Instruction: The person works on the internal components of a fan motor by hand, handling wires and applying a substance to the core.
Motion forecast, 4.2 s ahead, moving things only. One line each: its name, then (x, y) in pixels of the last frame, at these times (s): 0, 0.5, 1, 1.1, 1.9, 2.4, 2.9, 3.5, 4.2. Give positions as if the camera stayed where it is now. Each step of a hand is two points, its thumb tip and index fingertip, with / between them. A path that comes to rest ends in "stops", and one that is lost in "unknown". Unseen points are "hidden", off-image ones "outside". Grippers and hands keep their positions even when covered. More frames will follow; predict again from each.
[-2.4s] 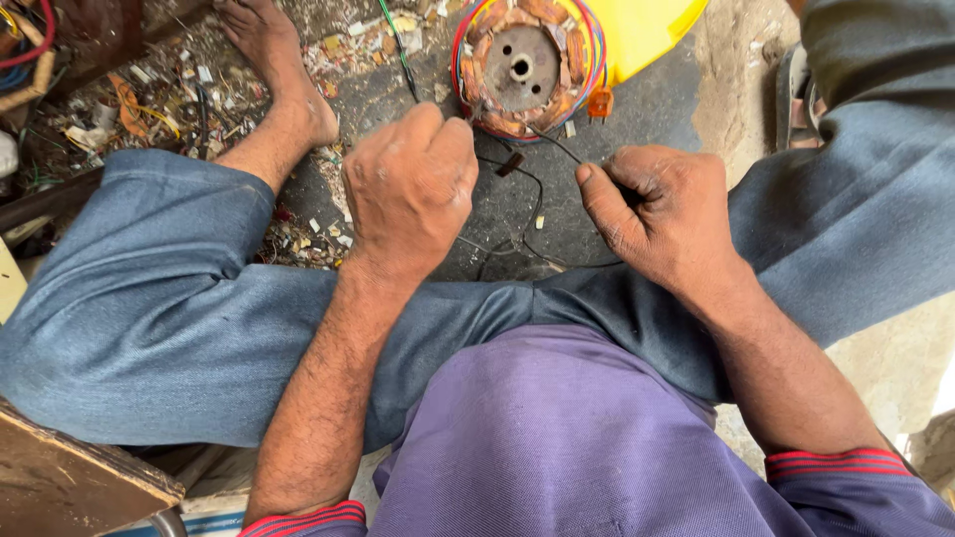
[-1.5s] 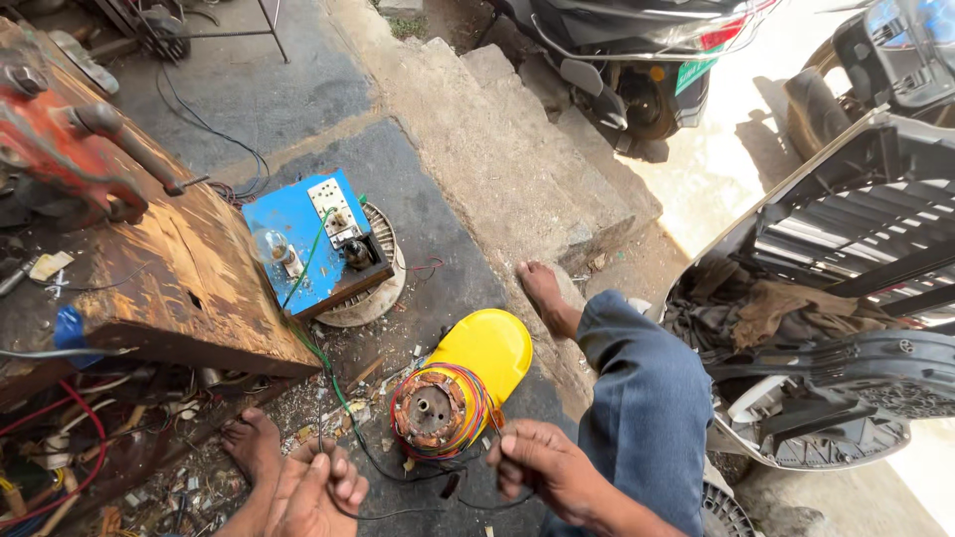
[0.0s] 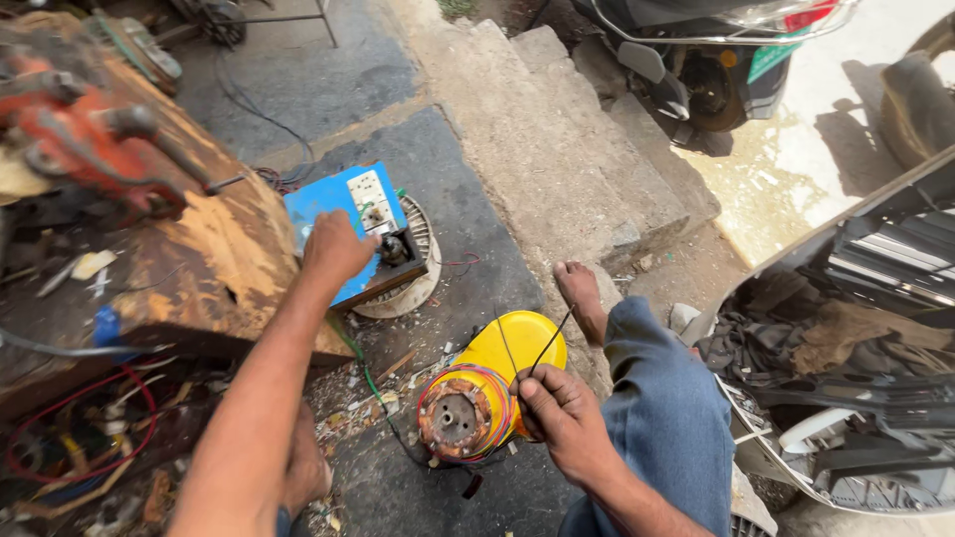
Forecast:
black and green test lead wires: (522, 380) (540, 374) (538, 389) (538, 380) (449, 519) (490, 452) (497, 478) (490, 463) (479, 466)
left hand: (380, 241)/(346, 224) (390, 212)/(370, 215) (373, 208)/(363, 203) unknown
right hand: (526, 384)/(517, 396) (545, 382)/(534, 390) (544, 392)/(532, 398) (544, 388)/(535, 393) (453, 530)/outside (516, 459)/(533, 459) (514, 455)/(520, 445) (504, 466)/(490, 471) (483, 473)/(479, 475)

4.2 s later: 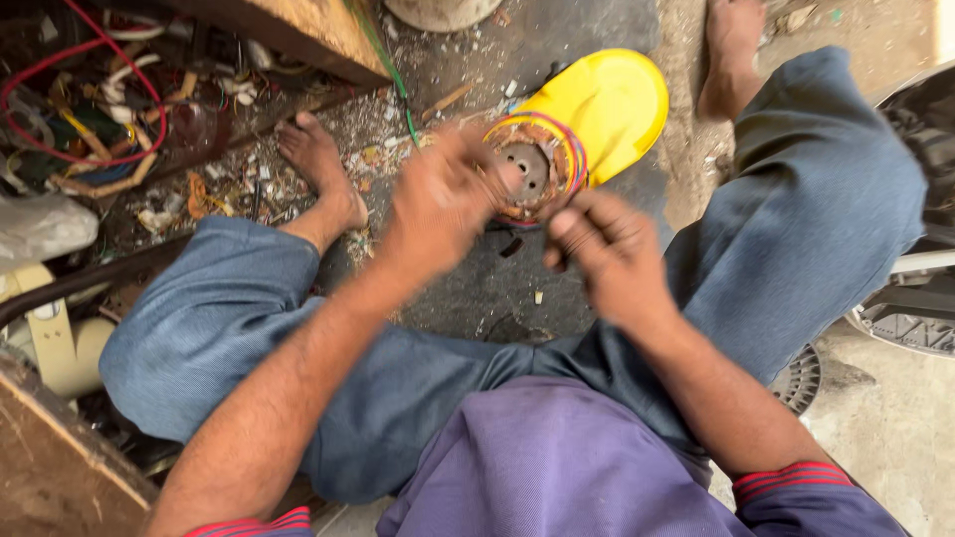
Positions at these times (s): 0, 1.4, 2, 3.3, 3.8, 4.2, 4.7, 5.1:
black and green test lead wires: (555, 216) (622, 140) (583, 171) (586, 179) (578, 183) (584, 182) (601, 183) (643, 137)
left hand: (506, 184)/(488, 173) (471, 155)/(468, 112) (465, 171)/(472, 169) (432, 181)/(420, 176) (473, 184)/(483, 183) unknown
right hand: (560, 223)/(552, 226) (618, 153)/(619, 175) (614, 148)/(608, 165) (618, 160)/(610, 172) (616, 164)/(612, 182) (621, 158)/(617, 174) (641, 149)/(634, 162) (643, 143)/(637, 163)

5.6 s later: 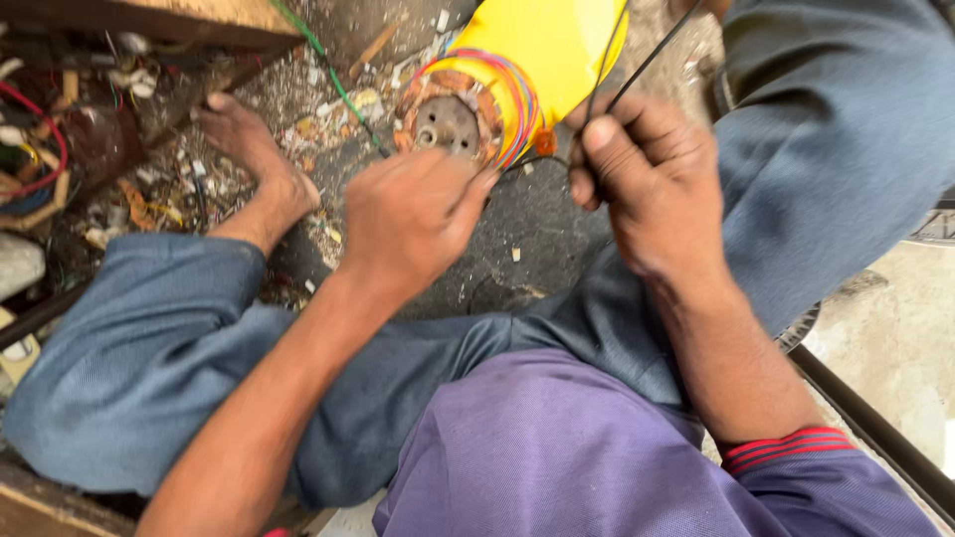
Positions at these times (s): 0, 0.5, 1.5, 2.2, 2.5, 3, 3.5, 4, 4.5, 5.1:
black and green test lead wires: (600, 107) (491, 275) (481, 231) (474, 240) (475, 244) stops
left hand: (491, 181)/(467, 188) (487, 292)/(498, 271) (400, 203)/(392, 215) (399, 204)/(391, 215) (400, 203)/(390, 215) (392, 201)/(383, 214) (400, 202)/(391, 213) (401, 204)/(392, 217) (402, 203)/(393, 214) (394, 207)/(387, 218)
right hand: (591, 125)/(577, 129) (491, 299)/(491, 308) (505, 222)/(533, 238) (504, 217)/(531, 236) (505, 214)/(527, 231) (509, 216)/(527, 232) (512, 217)/(538, 237) stops

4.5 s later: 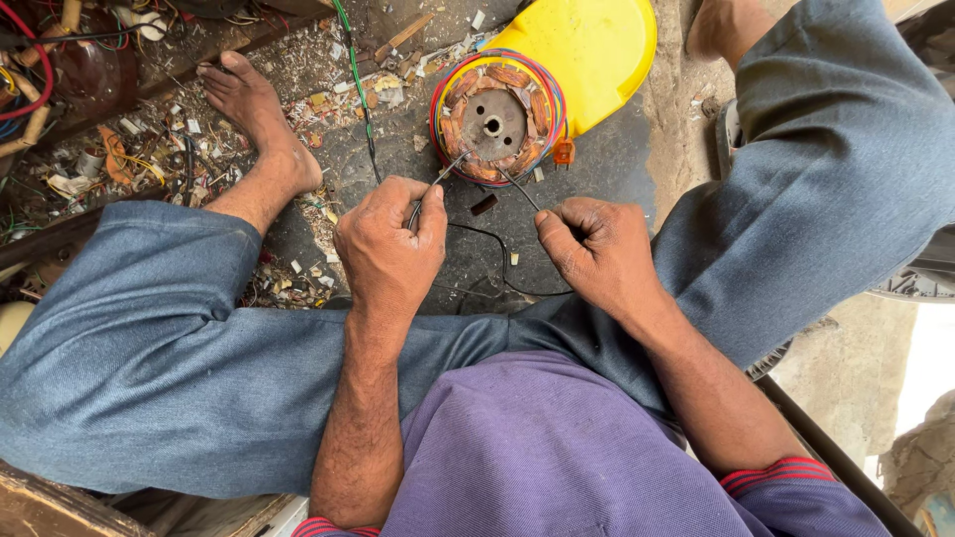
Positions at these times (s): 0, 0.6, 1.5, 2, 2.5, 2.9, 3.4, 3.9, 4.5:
black and green test lead wires: (507, 242) (504, 246) (499, 240) (505, 239) (474, 243) (486, 241) stops
left hand: (437, 190)/(426, 200) (430, 192)/(420, 202) (427, 186)/(415, 196) (438, 194)/(427, 204) (414, 191)/(402, 199) (444, 201)/(432, 209) (443, 200)/(432, 210) (420, 190)/(408, 200) (416, 189)/(402, 202)
right hand: (541, 218)/(564, 240) (542, 221)/(563, 243) (541, 217)/(563, 239) (541, 216)/(557, 239) (532, 215)/(541, 236) stops

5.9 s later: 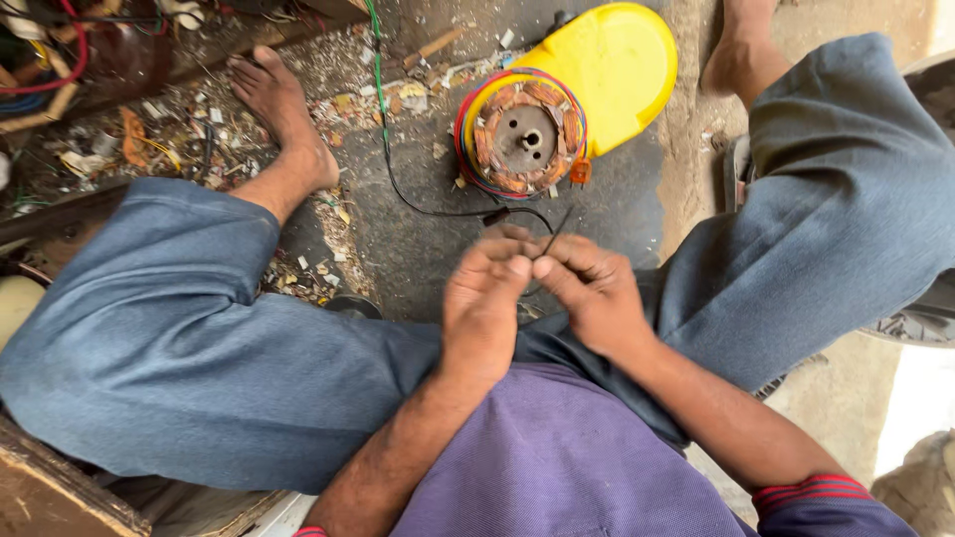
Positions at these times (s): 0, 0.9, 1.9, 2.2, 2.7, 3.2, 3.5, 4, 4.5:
black and green test lead wires: (543, 242) (613, 220) (628, 188) (632, 200) (630, 233) (611, 236) (628, 234) (632, 222) (624, 243)
right hand: (537, 266)/(530, 260) (627, 230)/(609, 231) (630, 196)/(611, 203) (638, 204)/(619, 208) (656, 190)/(638, 197) (678, 168)/(657, 171) (698, 168)/(673, 180) (704, 164)/(682, 177) (694, 179)/(673, 181)

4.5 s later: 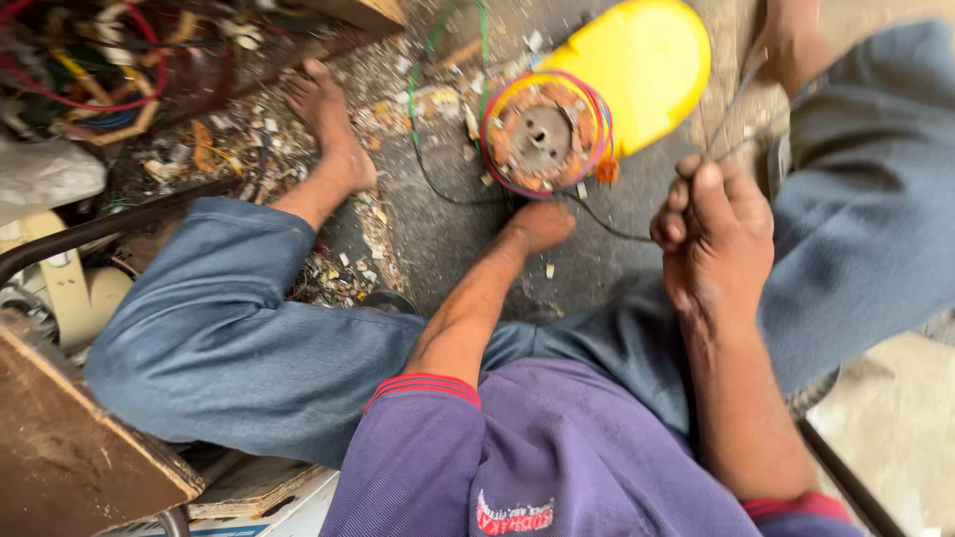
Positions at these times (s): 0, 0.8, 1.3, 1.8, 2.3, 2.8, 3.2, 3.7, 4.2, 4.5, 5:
black and green test lead wires: (642, 236) (663, 178) (658, 212) (653, 248) (656, 244) (655, 229) (644, 230) (630, 236) (649, 225) (689, 148) (684, 168)
left hand: (562, 228)/(559, 227) outside (57, 226)/(64, 198) (558, 264)/(556, 258) (549, 259)/(553, 247) (559, 264)/(562, 261) (627, 240)/(631, 234) (477, 210)/(476, 207) (456, 143)/(456, 134) (467, 137)/(462, 92) (439, 81)/(439, 79)
right hand: (712, 169)/(692, 171) (688, 164)/(671, 170) (676, 181)/(677, 202) (739, 183)/(716, 188) (741, 182)/(717, 195) (733, 178)/(713, 189) (737, 177)/(715, 192) (723, 185)/(703, 201) (687, 186)/(672, 194) (682, 167)/(664, 171) (689, 171)/(667, 173)

